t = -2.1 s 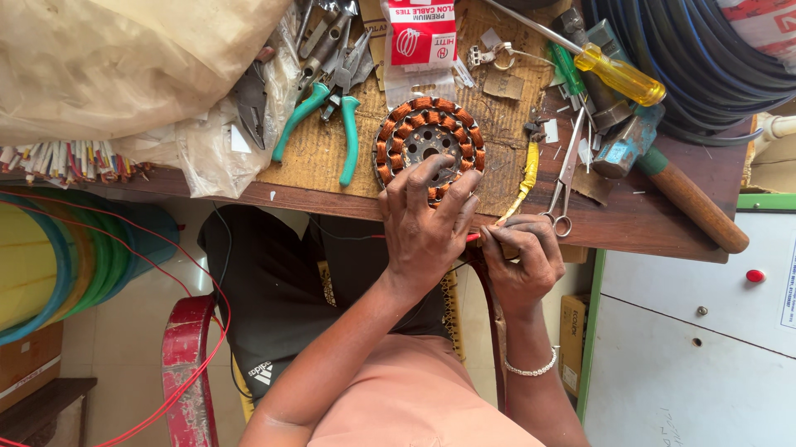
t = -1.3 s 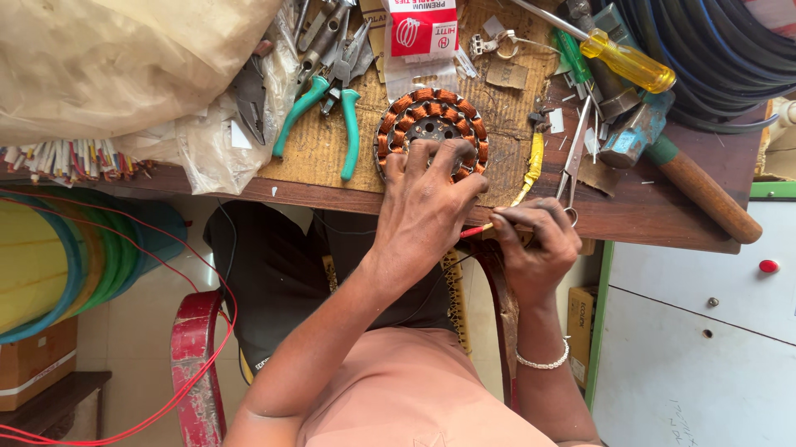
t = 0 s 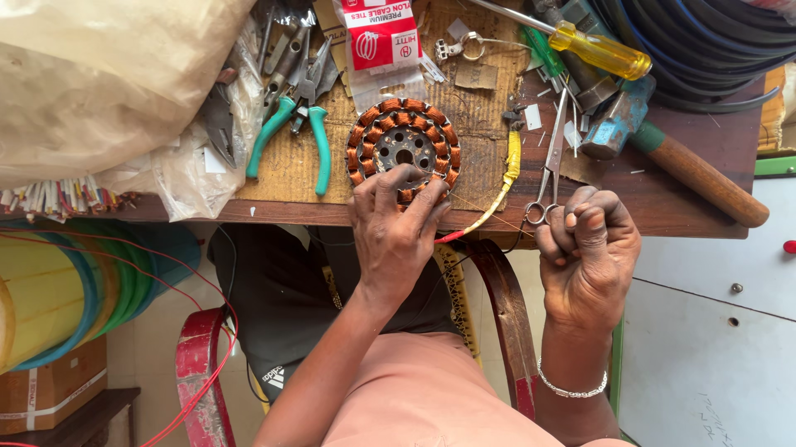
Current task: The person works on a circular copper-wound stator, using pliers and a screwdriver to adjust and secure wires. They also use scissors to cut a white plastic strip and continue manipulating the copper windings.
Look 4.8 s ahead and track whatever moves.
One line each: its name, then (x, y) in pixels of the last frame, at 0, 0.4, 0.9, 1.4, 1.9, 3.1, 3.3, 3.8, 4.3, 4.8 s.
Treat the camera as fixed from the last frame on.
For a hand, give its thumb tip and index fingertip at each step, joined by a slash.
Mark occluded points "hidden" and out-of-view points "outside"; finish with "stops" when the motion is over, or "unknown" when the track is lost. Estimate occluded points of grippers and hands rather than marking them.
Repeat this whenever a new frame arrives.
left hand: (448, 208)/(442, 184) (461, 239)/(468, 213) (443, 246)/(451, 235) (437, 215)/(433, 197) (453, 206)/(455, 191) (454, 200)/(448, 181) (448, 202)/(446, 176) stops
right hand: (599, 215)/(580, 226) (514, 237)/(524, 236) (461, 258)/(472, 244) (492, 239)/(505, 239) (473, 216)/(498, 223) (463, 195)/(485, 207) (468, 193)/(485, 206) (479, 189)/(495, 205) (475, 182)/(492, 194) (482, 184)/(496, 199)

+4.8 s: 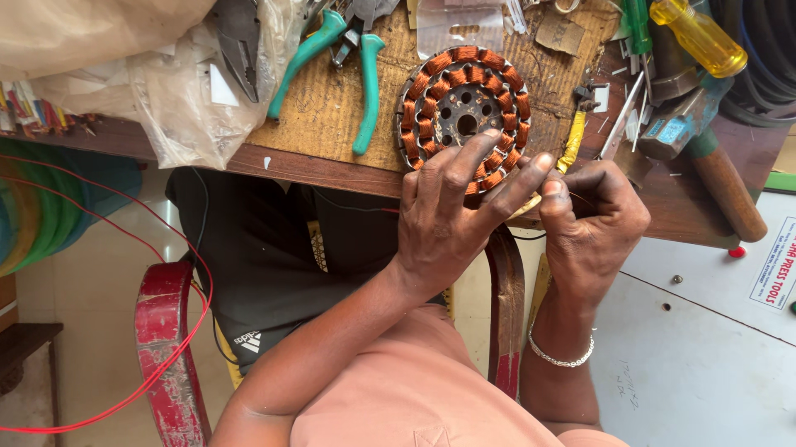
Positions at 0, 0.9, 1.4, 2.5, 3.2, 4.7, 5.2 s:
round copper-wound stator: (465, 120) (459, 121) (444, 119) (446, 116) (450, 121) (441, 119) (437, 118)
left hand: (504, 182)/(542, 169) (509, 184)/(538, 190) (502, 182)/(533, 192) (485, 176)/(497, 156) (484, 177)/(508, 140) (479, 199)/(502, 208) (477, 194)/(497, 204)
right hand: (553, 175)/(558, 193) (543, 169)/(561, 194) (541, 157)/(562, 188) (540, 160)/(553, 178) (604, 203)/(621, 216) (513, 200)/(538, 211) (511, 193)/(524, 204)

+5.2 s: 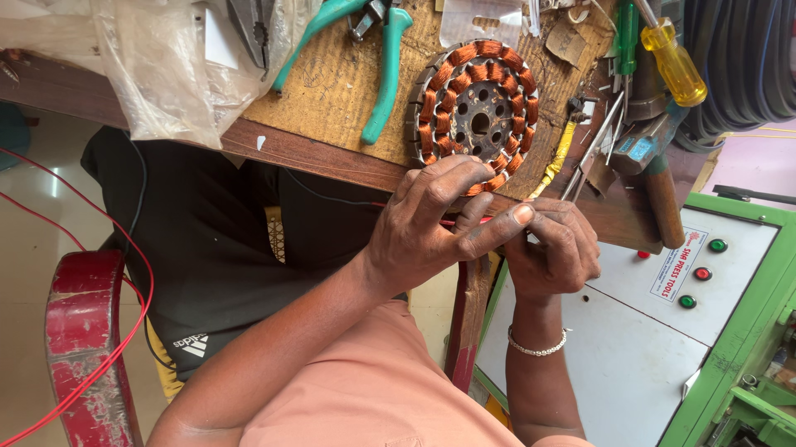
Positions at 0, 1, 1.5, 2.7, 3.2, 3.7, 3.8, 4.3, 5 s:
left hand: (483, 198)/(526, 215) (486, 198)/(528, 192) (494, 196)/(510, 162) (483, 195)/(510, 175) (480, 194)/(508, 177) (483, 194)/(506, 178) (486, 193)/(509, 176) (488, 190)/(508, 176) (490, 192)/(502, 174)
right hand: (513, 200)/(528, 212) (508, 198)/(525, 210) (527, 183)/(528, 182) (536, 268)/(550, 226) (553, 249)/(584, 176) (533, 249)/(557, 177) (545, 219)/(573, 190) (502, 267)/(515, 239) (555, 226)/(588, 172)

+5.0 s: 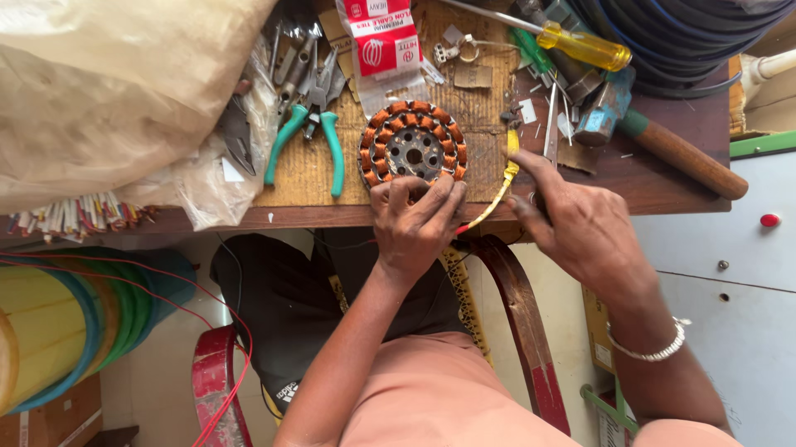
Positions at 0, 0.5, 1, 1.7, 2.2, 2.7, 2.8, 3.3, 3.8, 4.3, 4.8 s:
left hand: (460, 198)/(457, 181) (460, 203)/(459, 183) (461, 200)/(461, 184) (457, 200)/(458, 185) (456, 200)/(458, 187) (458, 201)/(458, 185) (456, 203)/(455, 186) (459, 199)/(456, 185) (475, 220)/(461, 177) (431, 178)/(438, 160) (414, 159)/(409, 149)
right hand: (517, 203)/(522, 151) (518, 229)/(535, 206) (500, 245)/(509, 235) (501, 214)/(509, 155) (523, 216)/(531, 205) (474, 205)/(477, 185) (472, 201)/(477, 188) (532, 198)/(539, 197) (689, 234)/(683, 234) (665, 229)/(662, 238) (663, 240)/(643, 246)

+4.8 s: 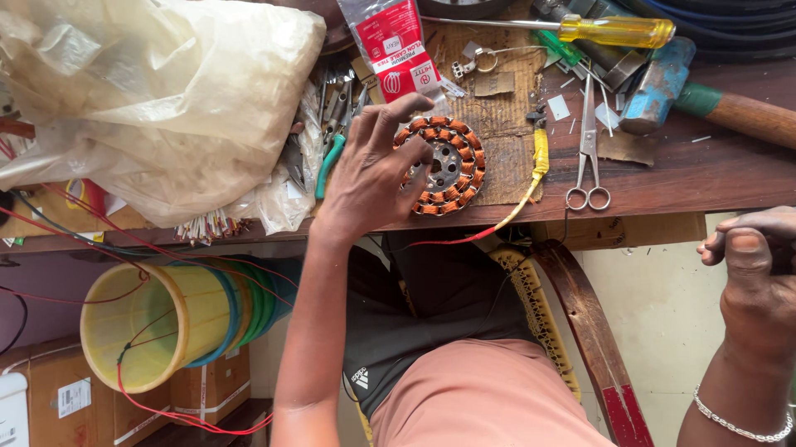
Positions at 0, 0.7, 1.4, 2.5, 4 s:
left hand: (426, 168)/(418, 160) (432, 180)/(426, 155) (437, 170)/(436, 162) (427, 161)/(427, 150) (407, 300)/(403, 278)
right hand: (746, 241)/(731, 250) (720, 219)/(710, 229) (577, 157)/(578, 158) (479, 152)/(478, 132) (721, 162)/(723, 152)

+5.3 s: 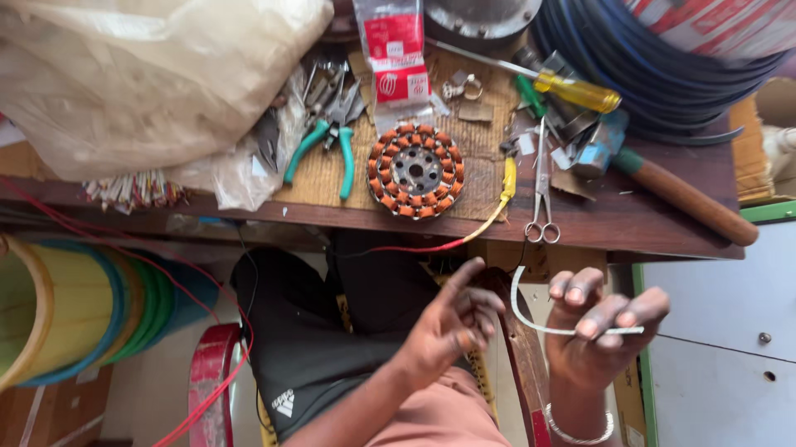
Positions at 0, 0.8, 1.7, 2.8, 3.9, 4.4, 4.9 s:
thin white plastic sleeve strip: (547, 330) (607, 247) (413, 257) (399, 237) (393, 238) (429, 239) (403, 84)
left hand: (483, 341)/(487, 265) (490, 360)/(496, 356) (403, 241)/(355, 192) (392, 249)/(403, 225) (368, 237)/(313, 202) (419, 248)/(423, 227) (368, 137)/(376, 136)
right hand: (611, 340)/(621, 320) (641, 253)/(646, 244) (430, 202)/(433, 180) (406, 241)/(425, 149) (397, 244)/(396, 221) (436, 241)/(443, 230) (542, 219)/(552, 206)

